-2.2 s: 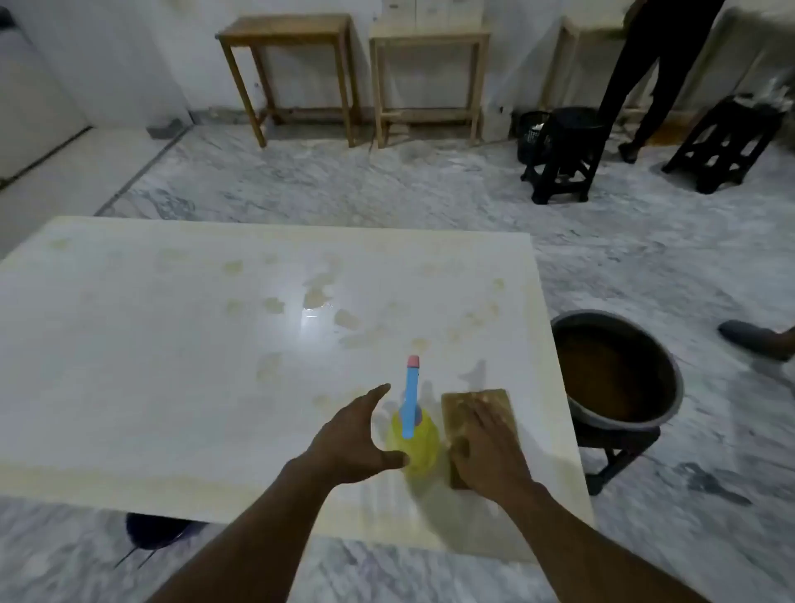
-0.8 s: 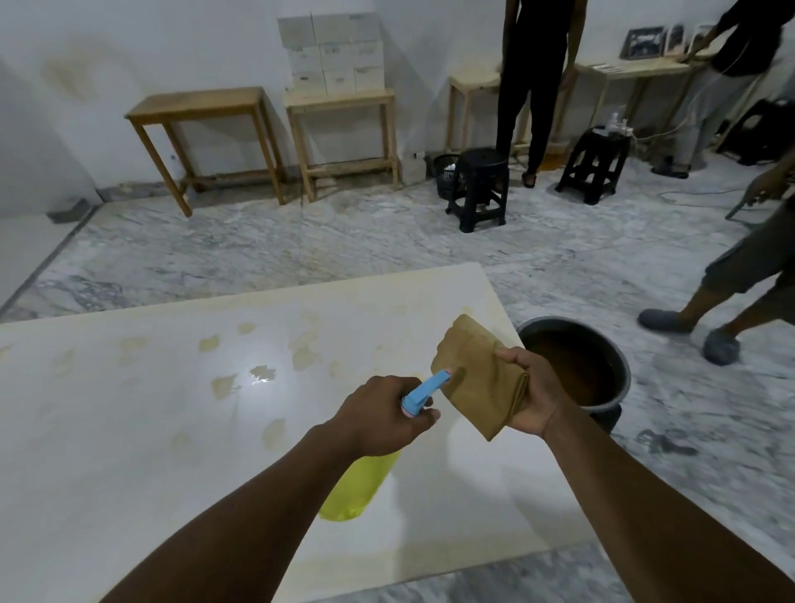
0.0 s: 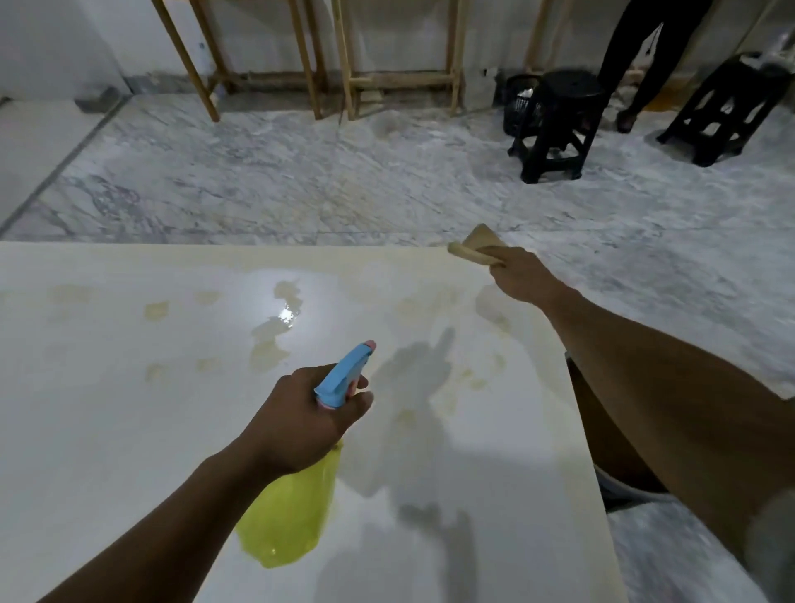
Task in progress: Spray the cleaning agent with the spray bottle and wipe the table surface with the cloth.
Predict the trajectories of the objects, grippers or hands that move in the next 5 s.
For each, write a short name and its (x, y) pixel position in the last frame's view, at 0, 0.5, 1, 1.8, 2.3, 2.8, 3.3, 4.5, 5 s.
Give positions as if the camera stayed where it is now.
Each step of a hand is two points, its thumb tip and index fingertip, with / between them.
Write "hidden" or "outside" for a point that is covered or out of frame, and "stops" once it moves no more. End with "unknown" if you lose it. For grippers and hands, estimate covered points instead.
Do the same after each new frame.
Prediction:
yellow spray bottle with blue nozzle: (302, 480) (334, 494) outside (275, 449) outside outside (141, 457) outside (65, 431)
folded brown cloth: (479, 247) (474, 335) (409, 598) (427, 289) (387, 436) (308, 602) (350, 269) (252, 481) (298, 284)
left hand: (368, 389)/(360, 396) (383, 413)/(379, 411) outside (327, 373)/(322, 371) (262, 491)/(251, 499) (120, 601)/outside (204, 375)/(195, 379) (29, 499)/(8, 516) (129, 359)/(127, 355)
right hand: (497, 267)/(475, 255) (477, 362)/(456, 337) (443, 601)/(425, 602) (419, 311)/(405, 291) (385, 474)/(362, 437) (315, 584)/(304, 563) (365, 280)/(354, 267) (246, 473)/(250, 450) (295, 303)/(283, 287)

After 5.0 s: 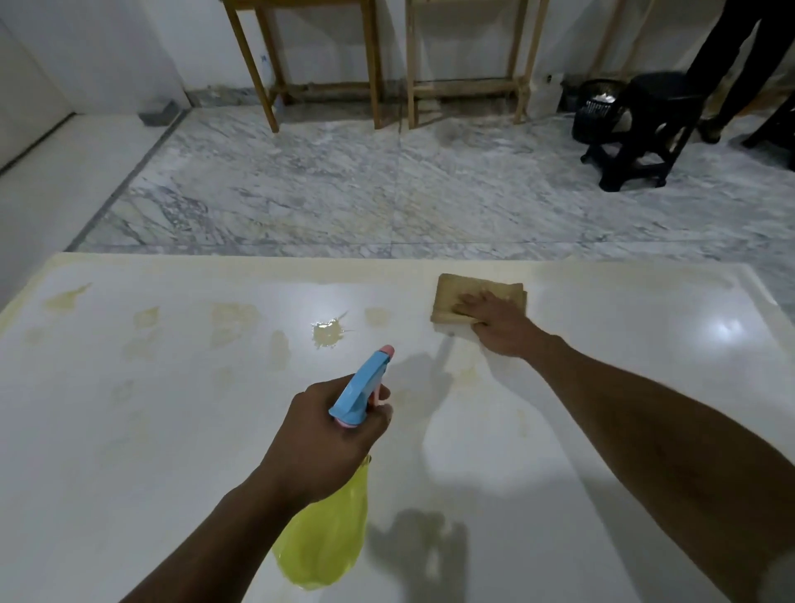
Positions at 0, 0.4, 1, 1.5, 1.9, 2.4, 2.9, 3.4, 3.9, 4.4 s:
yellow spray bottle with blue nozzle: (332, 502) outside outside (176, 585) outside outside outside (75, 533) outside outside
folded brown cloth: (478, 302) (489, 436) outside (400, 270) (395, 337) outside (295, 464) (334, 301) (270, 529) outside
left hand: (381, 405)/(379, 399) (354, 551)/(347, 555) outside (257, 460)/(253, 456) (249, 511)/(247, 505) outside (27, 589)/outside (153, 436)/(155, 433) outside outside
right hand: (478, 324)/(457, 305) (487, 474)/(455, 437) outside (422, 285)/(401, 276) (392, 367)/(367, 342) outside (297, 462)/(303, 439) (332, 324)/(318, 306) (268, 577)/(239, 535) outside

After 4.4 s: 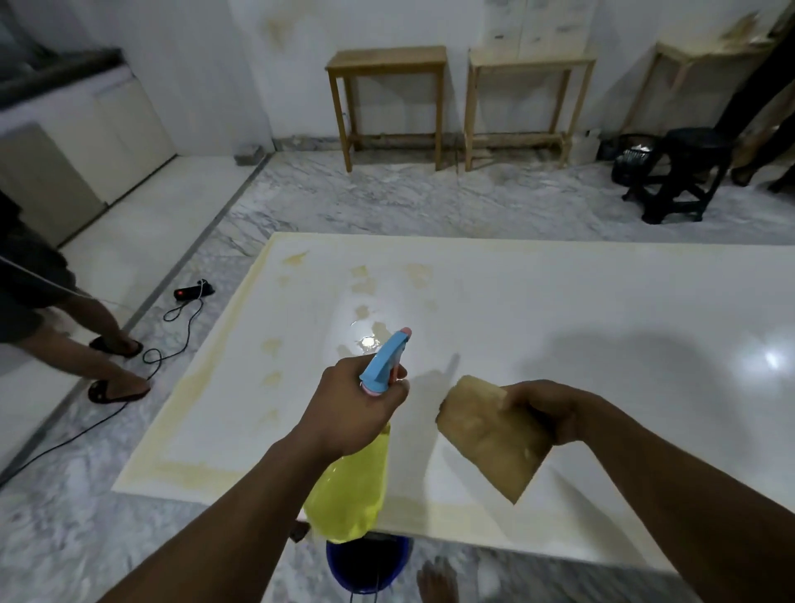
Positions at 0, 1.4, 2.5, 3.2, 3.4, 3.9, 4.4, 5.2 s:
yellow spray bottle with blue nozzle: (355, 463) (266, 503) (318, 324) (243, 433) (198, 465) (229, 358) (273, 340) (90, 477)
folded brown cloth: (494, 435) (435, 434) (413, 264) (396, 396) (374, 420) (388, 271) (383, 260) (325, 422)
left hand: (404, 381)/(397, 387) (322, 417)/(314, 426) (351, 285)/(348, 288) (294, 367)/(288, 371) (260, 390)/(254, 396) (274, 303)/(271, 309) (305, 300)/(302, 301) (162, 399)/(156, 408)
right hand: (502, 412)/(489, 415) (451, 452)/(425, 447) (415, 280)/(401, 272) (396, 427)/(375, 407) (386, 434)/(364, 422) (393, 269)/(384, 271) (389, 275)/(375, 269) (334, 425)/(331, 433)

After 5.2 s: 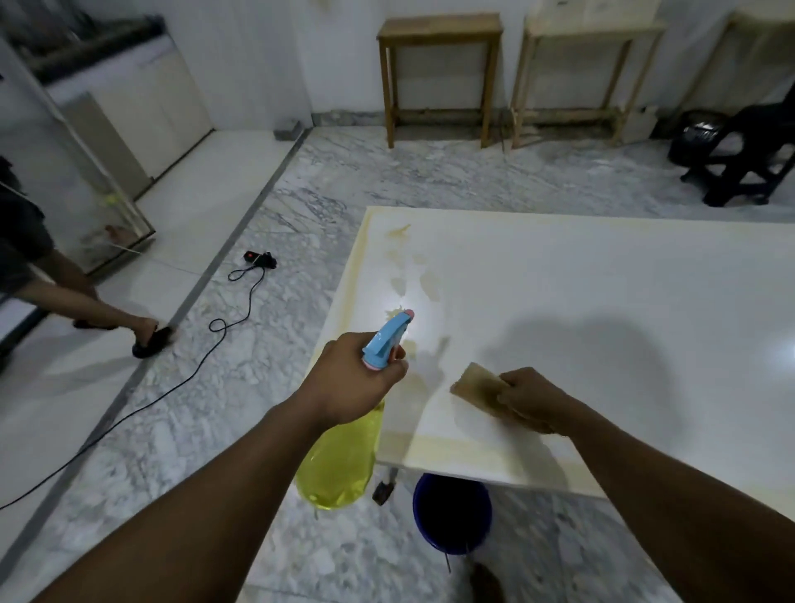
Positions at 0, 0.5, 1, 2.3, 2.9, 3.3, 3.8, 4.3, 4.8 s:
yellow spray bottle with blue nozzle: (348, 431) (362, 329) (376, 286) (294, 426) (326, 289) (325, 287) (274, 380) (218, 408) (266, 297)
folded brown cloth: (487, 392) (492, 293) (474, 230) (468, 390) (422, 214) (435, 254) (438, 349) (413, 390) (406, 214)
left hand: (403, 361)/(391, 370) (407, 278)/(402, 285) (405, 250)/(404, 254) (347, 357)/(344, 364) (358, 251)/(356, 250) (356, 251)/(356, 252) (319, 323)/(318, 328) (274, 340)/(271, 347) (304, 256)/(303, 261)
right hand: (500, 395)/(494, 403) (486, 287)/(481, 286) (464, 240)/(457, 227) (469, 371)/(466, 374) (436, 227)/(428, 224) (438, 273)/(422, 259) (439, 367)/(423, 349) (412, 379)/(413, 380) (425, 223)/(411, 219)

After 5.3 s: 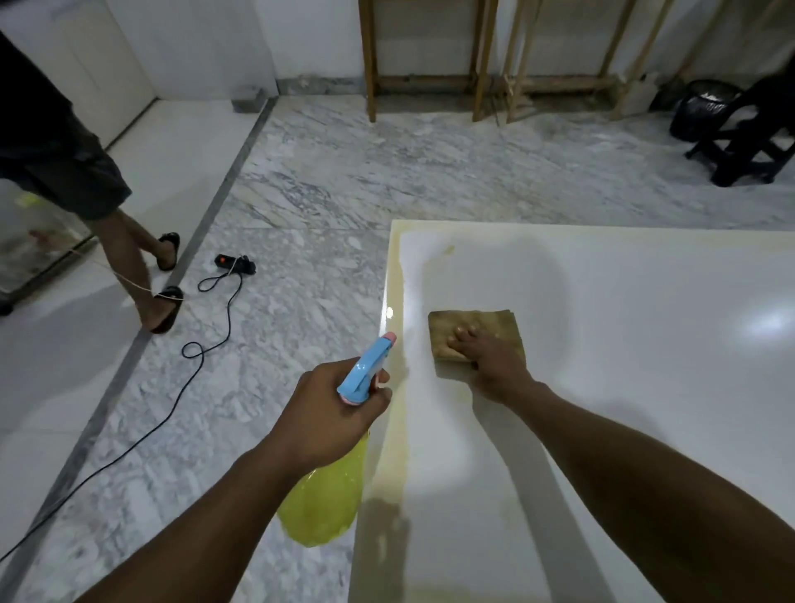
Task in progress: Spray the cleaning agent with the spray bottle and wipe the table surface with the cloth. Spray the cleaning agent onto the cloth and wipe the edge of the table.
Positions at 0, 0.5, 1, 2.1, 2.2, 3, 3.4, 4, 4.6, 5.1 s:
yellow spray bottle with blue nozzle: (330, 470) outside (277, 496) (266, 427) (236, 481) (250, 449) (272, 361) (203, 508) (139, 497) (226, 340)
folded brown cloth: (475, 336) (521, 556) (486, 349) (450, 350) (452, 384) (488, 393) (443, 280) (453, 484) (410, 480) (400, 307)
left hand: (385, 388)/(380, 388) outside (354, 408)/(348, 412) (331, 365)/(330, 364) (311, 408)/(311, 406) (331, 389)/(320, 392) (332, 314)/(329, 320) (293, 453)/(277, 458) (245, 443)/(228, 448) (313, 307)/(314, 303)
right hand: (470, 363)/(450, 337) (535, 599)/(489, 557) (491, 337)/(473, 333) (451, 383)/(432, 350) (450, 423)/(431, 385) (492, 370)/(485, 370) (444, 303)/(433, 286) (447, 533)/(435, 490) (431, 469)/(417, 450) (409, 282)/(403, 285)

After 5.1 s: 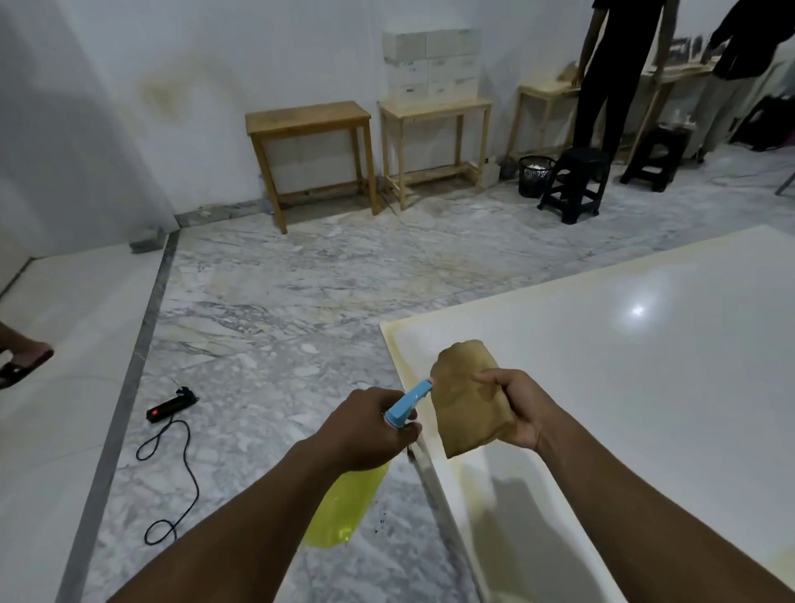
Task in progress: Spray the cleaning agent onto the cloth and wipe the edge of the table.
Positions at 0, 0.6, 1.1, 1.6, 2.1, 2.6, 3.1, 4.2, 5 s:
yellow spray bottle with blue nozzle: (354, 479) (331, 386) (317, 364) (317, 367) (291, 386) (312, 407) (341, 481) outside (317, 417)
folded brown cloth: (471, 398) (423, 331) (405, 323) (420, 344) (381, 318) (395, 327) (419, 392) outside (386, 323)
left hand: (420, 422)/(412, 418) (389, 351)/(382, 352) (367, 337)/(352, 340) (365, 339)/(355, 343) (337, 356)/(332, 361) (358, 378)/(352, 384) (392, 445)/(387, 442) (436, 582)/(430, 575) (356, 382)/(351, 384)
right hand: (477, 377)/(460, 379) (441, 300)/(418, 311) (418, 299)/(400, 310) (422, 327)/(423, 336) (374, 326)/(382, 315) (388, 342)/(390, 325) (410, 414)/(412, 387) outside (375, 342)/(379, 320)

